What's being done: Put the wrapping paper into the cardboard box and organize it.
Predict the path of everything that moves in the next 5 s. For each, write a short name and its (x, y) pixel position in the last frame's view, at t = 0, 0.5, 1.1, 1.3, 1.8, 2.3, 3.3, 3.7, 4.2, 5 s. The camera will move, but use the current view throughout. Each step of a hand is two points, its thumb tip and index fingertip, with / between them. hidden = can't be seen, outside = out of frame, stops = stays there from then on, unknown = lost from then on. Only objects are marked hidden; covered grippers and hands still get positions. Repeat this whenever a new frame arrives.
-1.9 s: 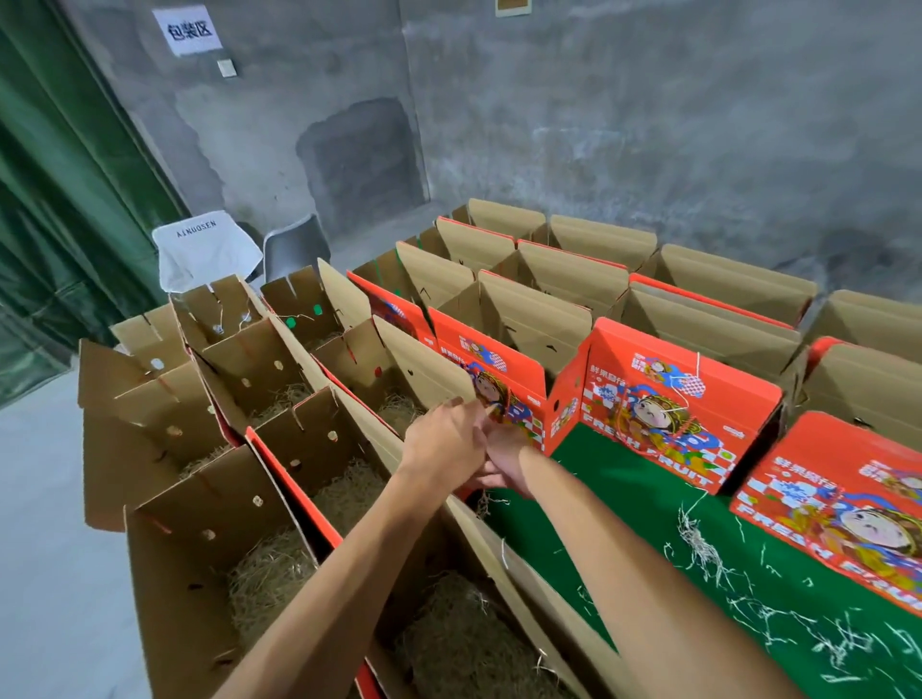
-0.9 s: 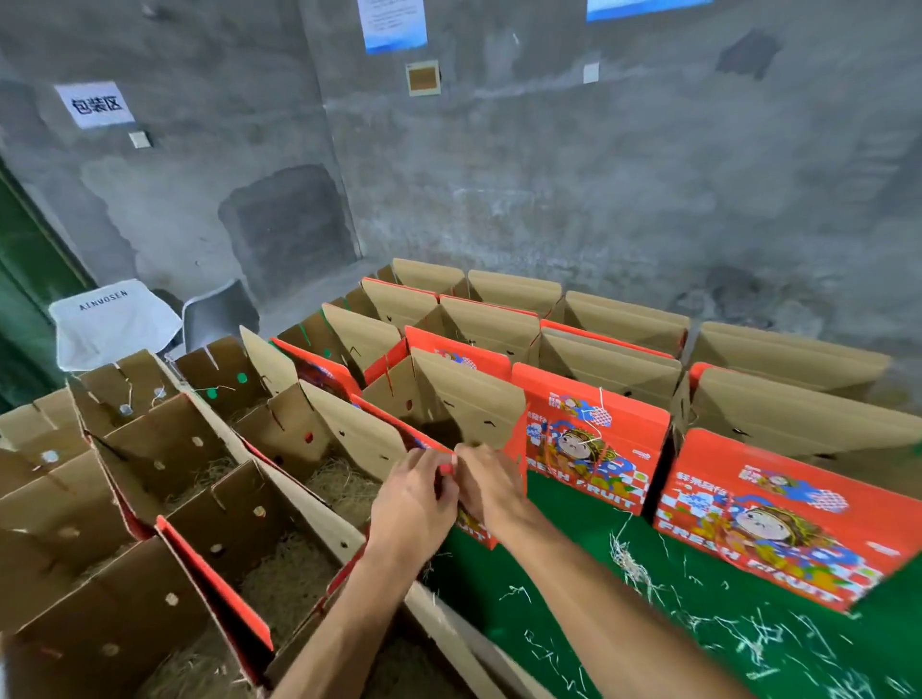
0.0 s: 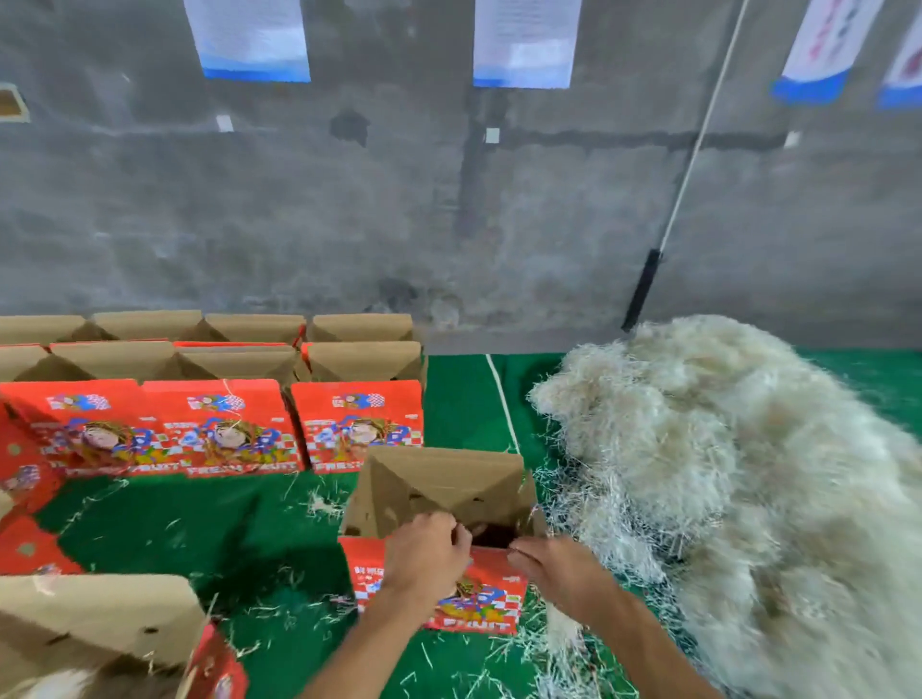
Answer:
red cardboard fruit box: (439, 540) (523, 559) (500, 549) (497, 549) (499, 552) (516, 568) stops
bunch of shredded paper: hidden hidden hidden hidden hidden (740, 590) (717, 554) (640, 487) (567, 496) (506, 476)
left hand: (462, 524)/(449, 555) (538, 612)/(528, 600) (483, 573)/(470, 612) (485, 575)/(476, 606) (490, 572)/(480, 612) (734, 626)/(733, 599) (719, 551)/(680, 569) (621, 463)/(627, 475) (548, 491)/(516, 475) (438, 416)/(443, 430)
right hand: (513, 556)/(521, 573) (587, 600)/(579, 599) (552, 602)/(564, 574) (564, 578)/(576, 550) (579, 567)/(573, 558) (716, 609)/(737, 584) (698, 602)/(709, 571) (644, 553)/(690, 510) (599, 446)/(592, 437) (561, 427)/(540, 443)

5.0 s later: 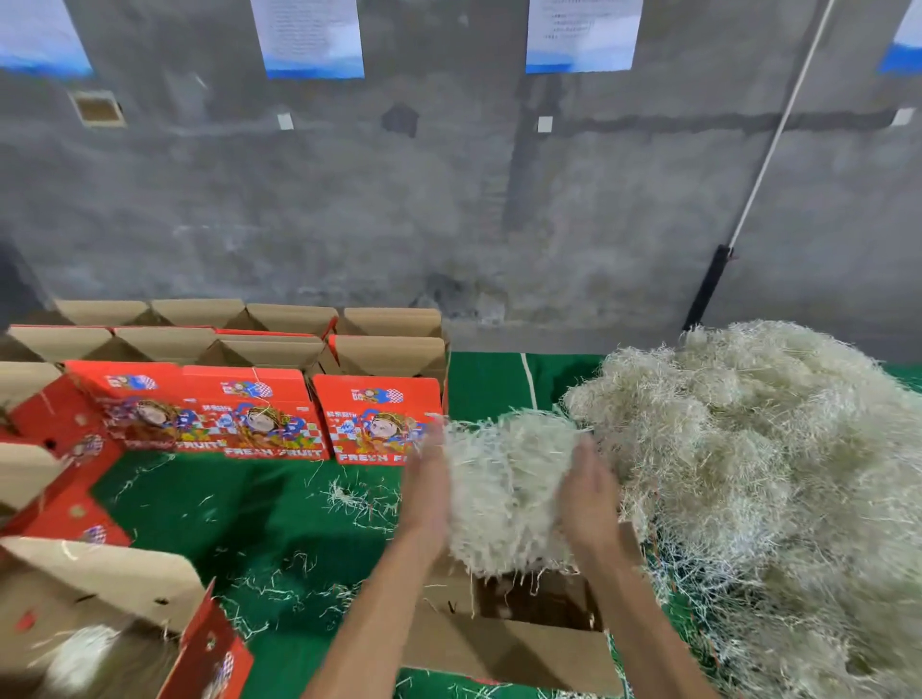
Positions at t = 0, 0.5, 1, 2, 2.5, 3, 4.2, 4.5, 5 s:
bunch of shredded paper: (509, 490) (510, 486) (499, 499) (516, 524) (527, 540) (502, 501) (509, 574) (511, 543) (508, 587)
left hand: (437, 420)/(447, 435) (483, 439)/(487, 463) (510, 456)/(493, 493) (403, 432)/(434, 471) (415, 438)/(420, 484) (476, 510)/(486, 487) (511, 511)/(475, 516) (443, 475)/(436, 482) (462, 535)/(460, 530)
right hand: (571, 443)/(549, 458) (545, 459)/(530, 495) (515, 466)/(520, 515) (611, 442)/(580, 474) (583, 437)/(572, 486) (493, 492)/(503, 469) (512, 523)/(510, 544) (567, 491)/(572, 511) (540, 540)/(535, 546)

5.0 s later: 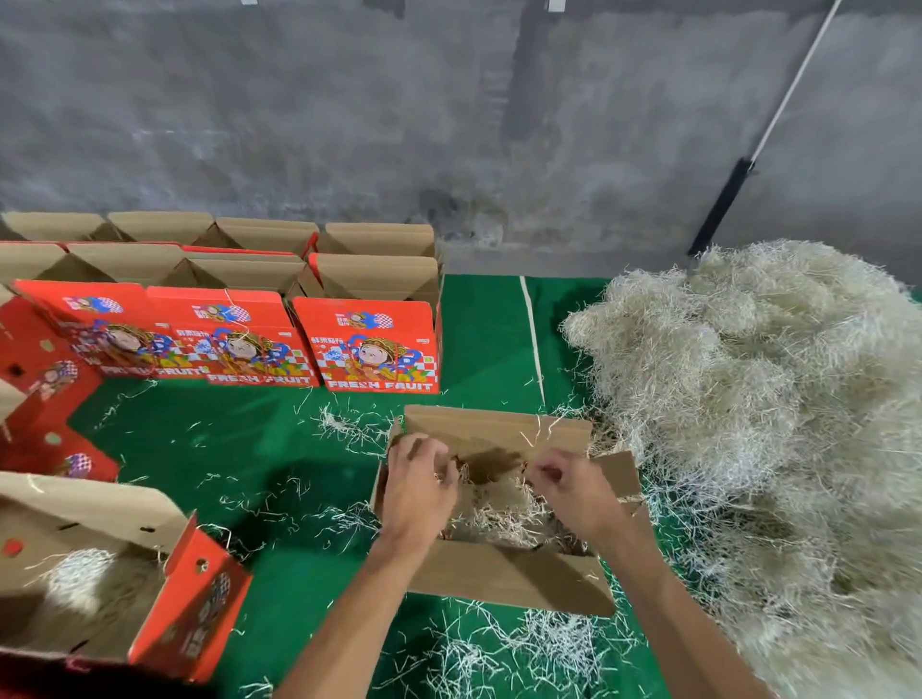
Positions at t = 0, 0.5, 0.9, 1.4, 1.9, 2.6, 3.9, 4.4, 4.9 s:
bunch of shredded paper: (501, 516) (488, 525) (483, 534) (491, 519) (494, 528) (482, 515) (478, 526) (476, 538) (477, 537)
left hand: (455, 465)/(453, 460) (460, 509)/(476, 507) (434, 535)/(443, 528) (470, 508)/(473, 517) (435, 543)/(441, 529) (434, 534)/(434, 532) (434, 522)/(442, 521) (440, 493)/(449, 490) (439, 527)/(446, 517)
right hand: (536, 471)/(530, 476) (511, 530)/(511, 533) (503, 551)/(503, 526) (500, 532)/(506, 525) (524, 560)/(534, 551) (480, 560)/(483, 563) (505, 553)/(491, 524) (481, 523)/(467, 503) (499, 548)/(500, 538)

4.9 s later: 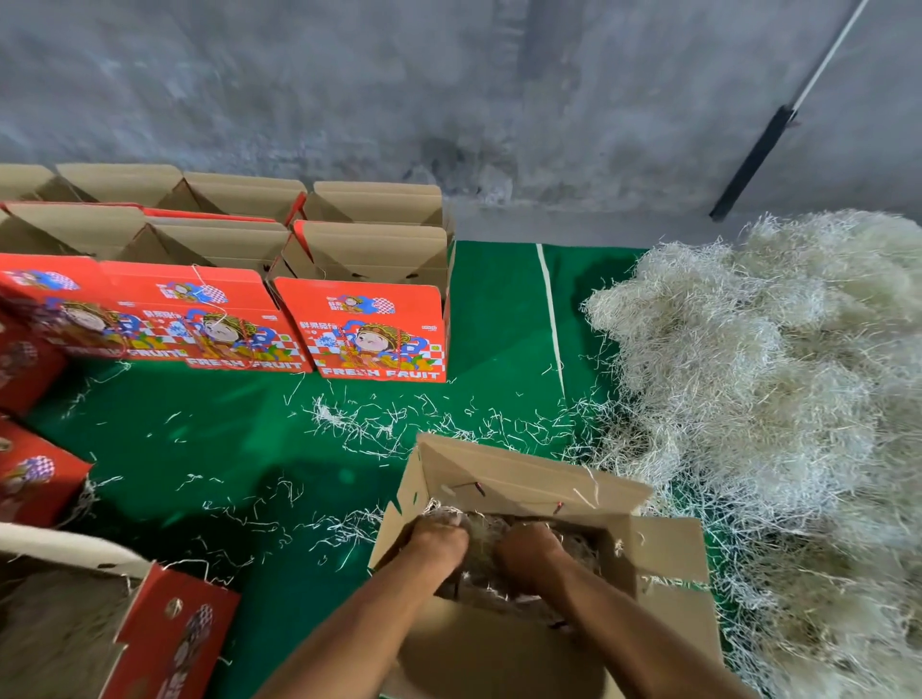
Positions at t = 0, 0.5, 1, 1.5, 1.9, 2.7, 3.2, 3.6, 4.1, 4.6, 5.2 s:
red cardboard fruit box: (530, 569) (530, 569) (530, 569) (530, 569) (530, 569) (530, 569) (530, 569) (530, 569) (530, 569) (530, 569) (453, 558)
bunch of shredded paper: (490, 559) (491, 555) (489, 557) (505, 562) (503, 565) (503, 557) (500, 564) (513, 566) (35, 475) stops
left hand: (447, 549)/(455, 534) (448, 521)/(459, 503) (445, 541)/(458, 516) (446, 551)/(452, 523) (448, 574)/(469, 534) (468, 605)/(478, 602) (447, 596)/(444, 566) (443, 587)/(452, 551) (497, 549)/(483, 557) outside/(600, 607) (422, 610)/(445, 576)
right hand: (515, 573)/(516, 559) (486, 559)/(466, 514) (503, 565)/(494, 546) (544, 570)/(542, 553) (521, 614)/(528, 540) (547, 608)/(542, 590) (538, 583)/(517, 562) (549, 571)/(553, 560) (536, 530)/(538, 538) (679, 589)/(714, 523) (590, 582)/(592, 504)

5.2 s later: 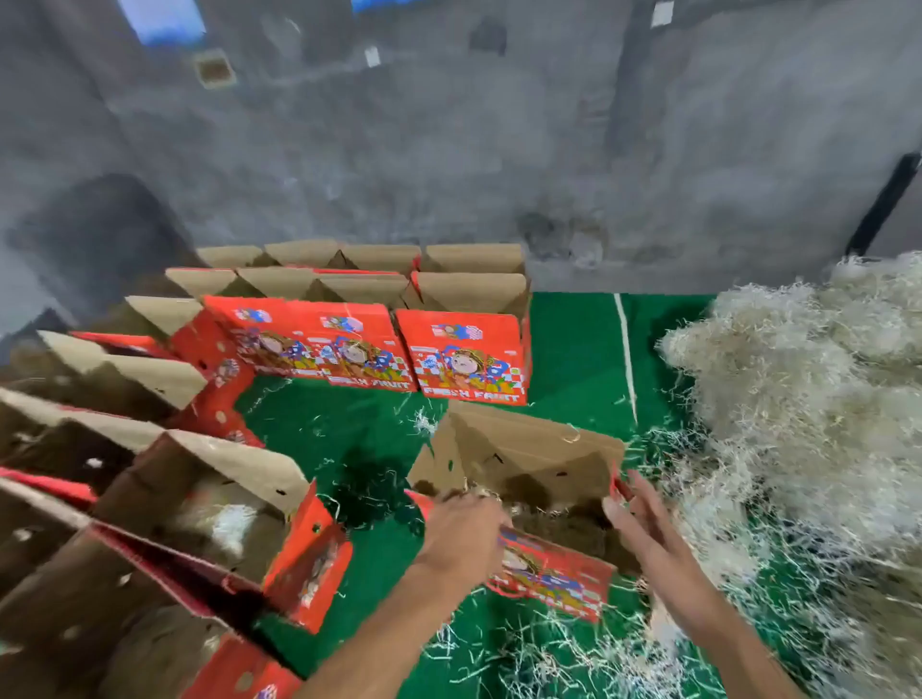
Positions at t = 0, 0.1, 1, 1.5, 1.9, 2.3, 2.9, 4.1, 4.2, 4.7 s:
red cardboard fruit box: (521, 512) (504, 500) (283, 425) (248, 421) (259, 422) stops
red cardboard fruit box: (468, 342) (468, 342) (468, 342) (468, 342) (468, 342) (468, 342) (465, 349) (577, 502) stops
left hand: (494, 538)/(513, 519) (477, 520)/(495, 503) (306, 443)/(321, 436) (294, 413)/(287, 428) (309, 364)/(308, 372) (413, 320)/(421, 311) (446, 338)/(456, 337) (564, 554)/(556, 516) (573, 555)/(568, 531) (573, 564)/(565, 557)
right hand: (619, 506)/(632, 466) (584, 488)/(610, 456) (345, 435)/(336, 429) (294, 424)/(288, 431) (315, 378)/(309, 368) (421, 320)/(427, 302) (488, 346)/(475, 338) (573, 595)/(590, 552) (600, 575)/(619, 532) (629, 565)/(635, 573)

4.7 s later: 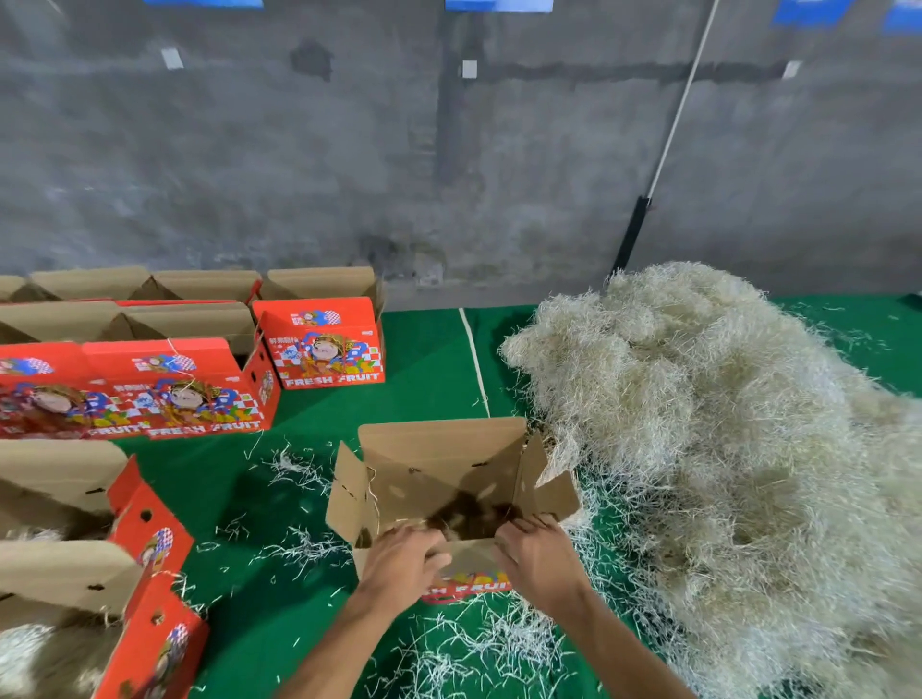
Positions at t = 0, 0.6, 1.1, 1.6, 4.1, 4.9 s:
bunch of shredded paper: hidden hidden hidden (705, 590) (482, 409) (435, 415)
left hand: (452, 559)/(444, 555) (509, 556)/(499, 550) (633, 510)/(639, 504) (700, 609)/(674, 606) (451, 399)/(454, 408) (359, 430)/(358, 429)
right hand: (497, 543)/(503, 549) (519, 529)/(521, 508) (627, 501)/(635, 485) (715, 611)/(704, 601) (506, 380)/(513, 384) (541, 377)/(512, 397)

